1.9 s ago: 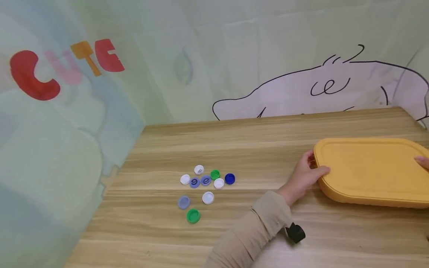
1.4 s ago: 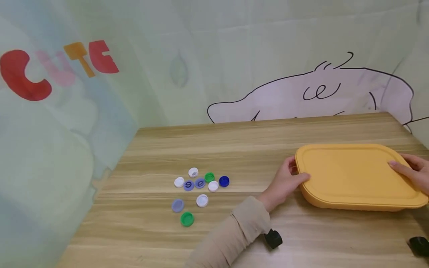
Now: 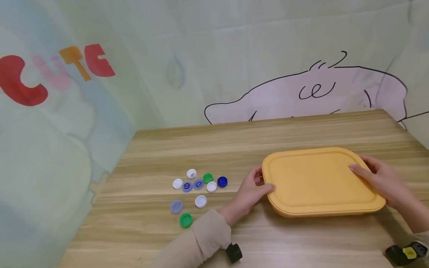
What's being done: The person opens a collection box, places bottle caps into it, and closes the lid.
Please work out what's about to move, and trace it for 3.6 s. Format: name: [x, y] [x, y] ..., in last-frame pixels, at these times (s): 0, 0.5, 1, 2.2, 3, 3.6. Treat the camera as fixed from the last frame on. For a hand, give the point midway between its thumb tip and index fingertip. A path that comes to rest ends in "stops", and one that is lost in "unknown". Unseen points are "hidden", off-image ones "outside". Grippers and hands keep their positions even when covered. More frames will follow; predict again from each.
yellow plastic box: [325, 215] [314, 219] [303, 222] [295, 228] [295, 223] [295, 223]
yellow plastic lid: [322, 181] [311, 185] [301, 187] [293, 192] [294, 190] hidden
left hand: [262, 176] [251, 180] [241, 182] [233, 185] [233, 182] unknown
right hand: [342, 160] [330, 162] [320, 165] [319, 173] [319, 171] unknown

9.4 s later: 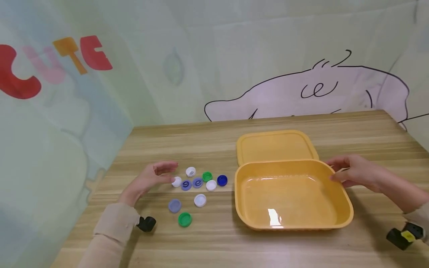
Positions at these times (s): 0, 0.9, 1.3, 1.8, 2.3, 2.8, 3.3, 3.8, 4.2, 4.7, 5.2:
white bottle cap: [176, 182] [176, 183] [175, 182] [177, 178] [185, 179] [186, 176] [193, 177] [197, 176] [202, 175] [209, 173] [215, 173]
left hand: [169, 171] [172, 182] [172, 182] [173, 179] [180, 179] [182, 177] [189, 177] [193, 177] [198, 177] [205, 175] [210, 174]

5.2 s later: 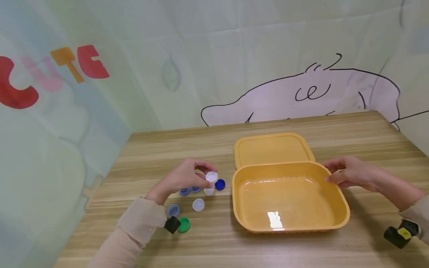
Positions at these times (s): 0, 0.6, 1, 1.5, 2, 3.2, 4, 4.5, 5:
white bottle cap: [212, 176] [221, 176] [225, 176] [232, 177] [240, 178] [262, 176] [280, 176] [295, 178] [307, 188]
left hand: [207, 178] [216, 178] [220, 178] [227, 179] [235, 180] [256, 179] [274, 180] [289, 183] [301, 191]

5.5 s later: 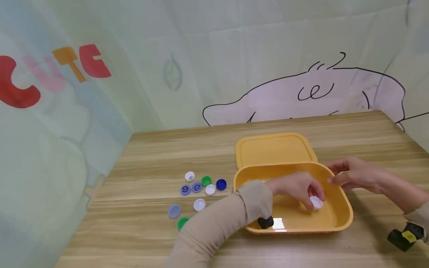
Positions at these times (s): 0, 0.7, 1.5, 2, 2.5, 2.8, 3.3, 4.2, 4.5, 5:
white bottle cap: [316, 202] [320, 211] stops
left hand: [308, 205] [310, 211] [320, 206] [314, 191] [299, 185] [286, 179] [265, 168] [241, 162] [231, 161] [213, 158]

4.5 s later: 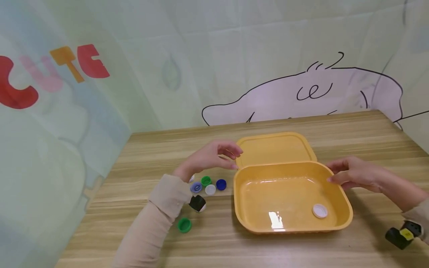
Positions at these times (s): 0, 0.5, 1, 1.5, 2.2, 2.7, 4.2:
left hand: [230, 160] [212, 158] [196, 160] [185, 166] [183, 173] [185, 176] [185, 170]

